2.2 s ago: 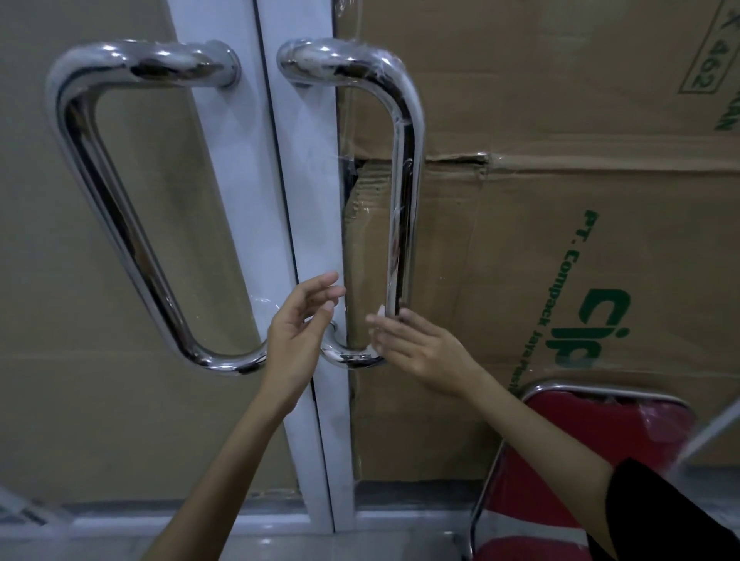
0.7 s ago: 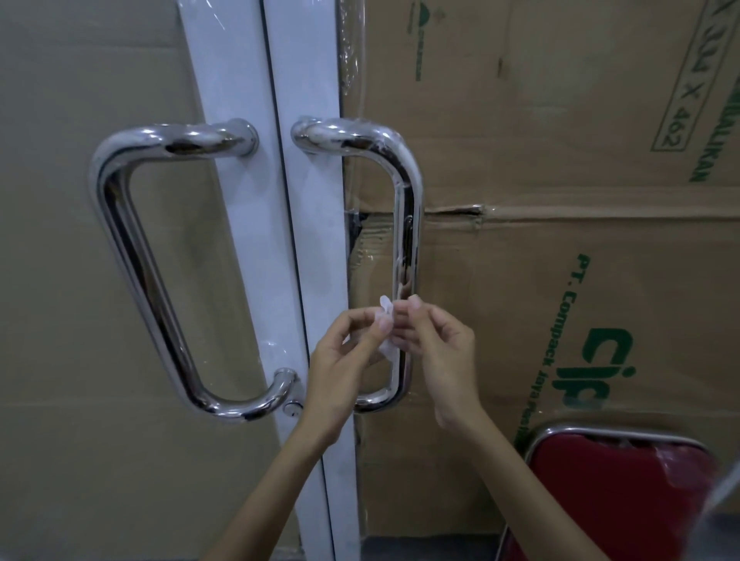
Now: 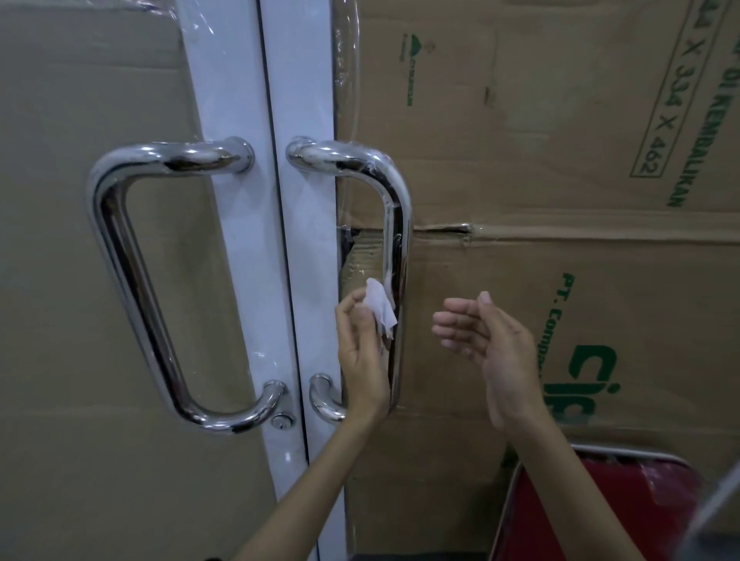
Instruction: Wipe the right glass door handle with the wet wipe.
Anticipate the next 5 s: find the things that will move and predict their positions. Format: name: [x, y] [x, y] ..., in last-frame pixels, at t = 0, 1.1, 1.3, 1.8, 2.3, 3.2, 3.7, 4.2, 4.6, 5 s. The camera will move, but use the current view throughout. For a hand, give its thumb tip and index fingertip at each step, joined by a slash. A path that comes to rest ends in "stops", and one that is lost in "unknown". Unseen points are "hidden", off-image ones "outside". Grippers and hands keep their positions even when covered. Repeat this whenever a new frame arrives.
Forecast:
white wet wipe: [379, 307] [396, 280] [387, 296] [377, 340] [369, 307] [436, 214] [430, 225] [371, 151] [342, 137] [398, 162]
left hand: [362, 301]/[373, 288] [405, 281]/[371, 246] [392, 300]/[392, 286] [379, 317]/[378, 357] [362, 295]/[389, 282] [403, 209]/[406, 217] [404, 219]/[402, 231] [355, 212]/[362, 208] [333, 198]/[344, 192] [329, 217]/[345, 211]
right hand: [485, 295]/[446, 304] [465, 294]/[433, 306] [453, 299]/[421, 311] [460, 308]/[428, 321] [413, 313]/[398, 315] [468, 183]/[440, 203] [423, 214]/[408, 217] [378, 167]/[369, 138] [361, 140]/[339, 134] [409, 161]/[378, 154]

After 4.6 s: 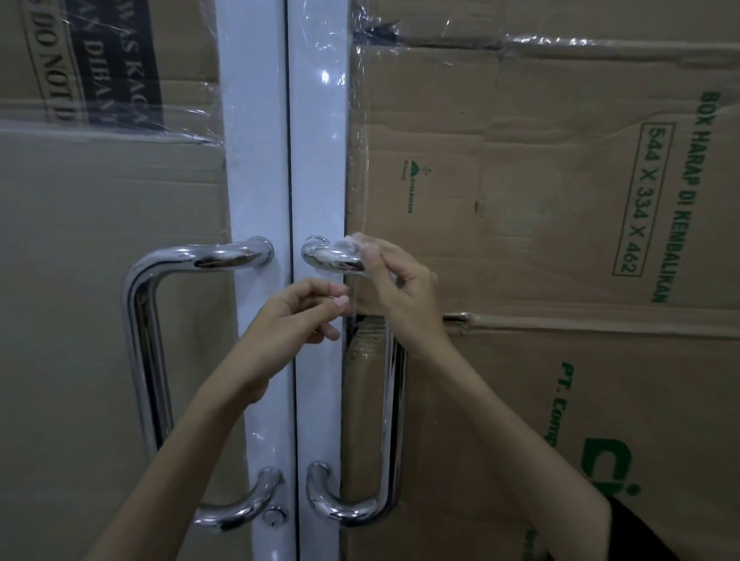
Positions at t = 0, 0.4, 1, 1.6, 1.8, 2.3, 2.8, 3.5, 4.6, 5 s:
white wet wipe: [351, 245] [399, 265] [412, 345] [381, 355] [394, 298] [380, 364] [384, 333] [375, 406] [394, 254] [379, 251]
left hand: [342, 297]/[351, 291] [337, 313]/[351, 306] [350, 327]/[364, 314] [362, 342]/[372, 327] [347, 326]/[356, 310] [330, 321]/[340, 304] [338, 320]/[347, 306] [341, 377]/[354, 362] [335, 326]/[352, 311] [305, 316]/[323, 300]
right hand: [368, 248]/[349, 242] [409, 265]/[382, 257] [412, 333]/[411, 319] [409, 370]/[387, 350] [419, 307]/[392, 289] [406, 349]/[396, 353] [406, 316]/[391, 315] [407, 391]/[396, 396] [399, 273]/[395, 275] [390, 239]/[371, 273]

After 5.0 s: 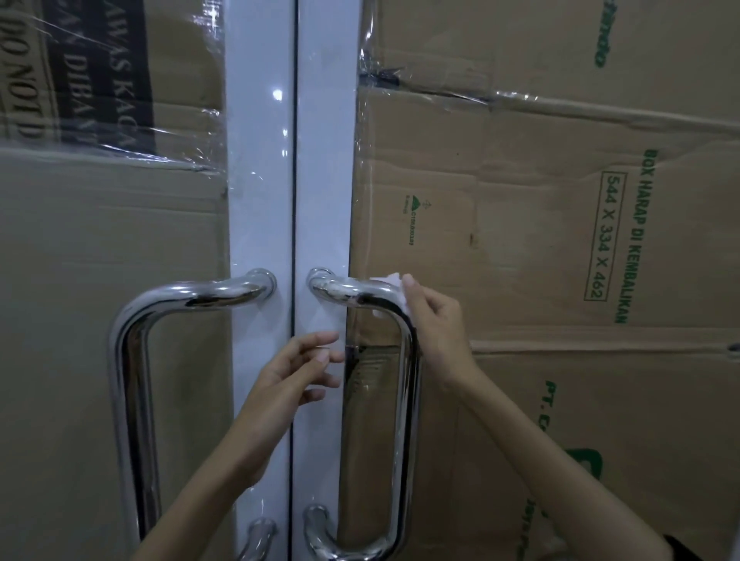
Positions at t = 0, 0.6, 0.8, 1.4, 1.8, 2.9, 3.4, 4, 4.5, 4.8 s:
white wet wipe: [393, 285] [384, 332] [355, 276] [374, 284] [369, 307] [339, 275] [329, 281] [339, 279] [364, 300] [329, 361]
left hand: [324, 354]/[341, 336] [306, 363]/[323, 342] [300, 356]/[317, 336] [321, 359]/[338, 338] [312, 355]/[328, 335] [318, 328]/[331, 307] [258, 330]/[272, 307] [281, 335]/[297, 313] [323, 330]/[313, 288] [323, 348]/[321, 357]
right hand: [405, 273]/[384, 305] [401, 279]/[387, 323] [362, 267]/[348, 299] [384, 272]/[380, 300] [366, 259]/[379, 299] [356, 291]/[345, 282] [332, 277]/[323, 284] [355, 302]/[338, 284] [374, 292]/[362, 278] [351, 340]/[352, 327]

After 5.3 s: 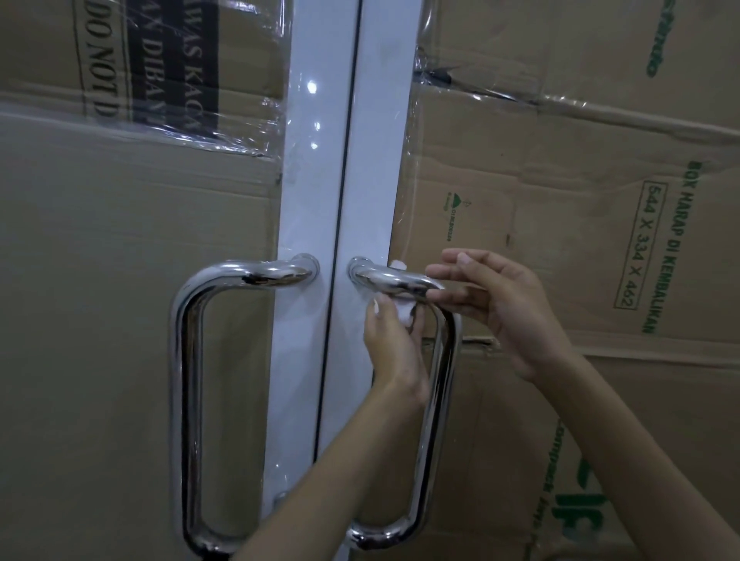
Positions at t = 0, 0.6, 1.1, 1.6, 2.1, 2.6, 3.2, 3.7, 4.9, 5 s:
white wet wipe: [401, 300] [417, 265] [402, 261] [401, 264] [386, 264] [358, 271] [398, 274] [424, 287] [364, 286] [365, 272]
left hand: [384, 293]/[398, 280] [432, 310]/[418, 263] [396, 273]/[399, 237] [380, 291]/[392, 259] [367, 291]/[373, 257] [356, 285]/[349, 259] [387, 272]/[406, 262] [413, 276]/[425, 261] [367, 285]/[361, 271] [369, 277]/[367, 262]
right hand: [459, 257]/[442, 256] [498, 274]/[475, 278] [501, 278]/[478, 284] [504, 276]/[482, 282] [506, 280]/[484, 285] [493, 273]/[471, 278] [479, 266]/[457, 273] [481, 273]/[460, 279] [455, 267]/[434, 271] [442, 260]/[424, 266]

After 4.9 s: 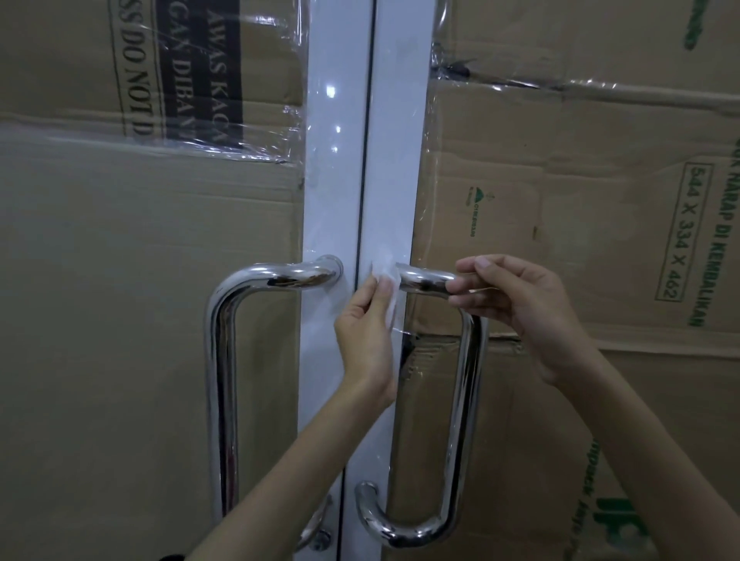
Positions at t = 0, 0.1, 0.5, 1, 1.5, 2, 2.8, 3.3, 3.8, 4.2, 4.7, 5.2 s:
white wet wipe: [387, 285] [388, 271] [414, 254] [409, 270] [373, 248] [380, 256] [390, 245] [397, 237] [405, 278] [395, 275] [383, 273] [411, 283]
left hand: [390, 283]/[384, 270] [392, 275]/[389, 260] [397, 254]/[424, 242] [403, 263]/[408, 259] [353, 274]/[368, 270] [352, 285]/[375, 280] [320, 277]/[340, 268] [324, 284]/[342, 273] [322, 290]/[337, 278] [336, 295]/[345, 277] [361, 309]/[370, 292] [376, 308]/[377, 277]
right hand: [478, 262]/[457, 266] [465, 256]/[446, 262] [428, 248]/[416, 249] [419, 260]/[407, 263] [376, 247]/[382, 263] [379, 248]/[407, 274] [387, 251]/[413, 271] [394, 224]/[393, 245] [418, 272]/[407, 267] [379, 286]/[373, 292] [380, 265]/[379, 268] [433, 288]/[414, 272]

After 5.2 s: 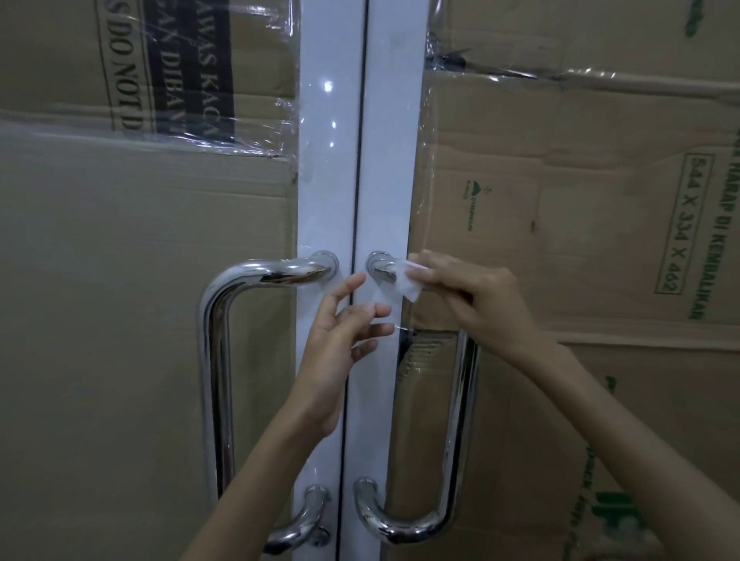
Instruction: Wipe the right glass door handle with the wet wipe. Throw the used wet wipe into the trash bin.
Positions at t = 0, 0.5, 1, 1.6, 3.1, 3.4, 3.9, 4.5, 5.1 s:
white wet wipe: [407, 279] [453, 268] [488, 309] [426, 436] [314, 431] [217, 530] outside hidden hidden
left hand: [371, 304]/[372, 272] [367, 304]/[380, 286] [380, 326]/[406, 316] [430, 421]/[435, 421] [314, 412]/[305, 416] [210, 513]/[210, 517] outside unknown
right hand: [430, 284]/[410, 267] [473, 273]/[450, 262] [487, 324]/[482, 304] [441, 438]/[437, 426] [357, 407]/[350, 399] [232, 515]/[241, 490] outside unknown

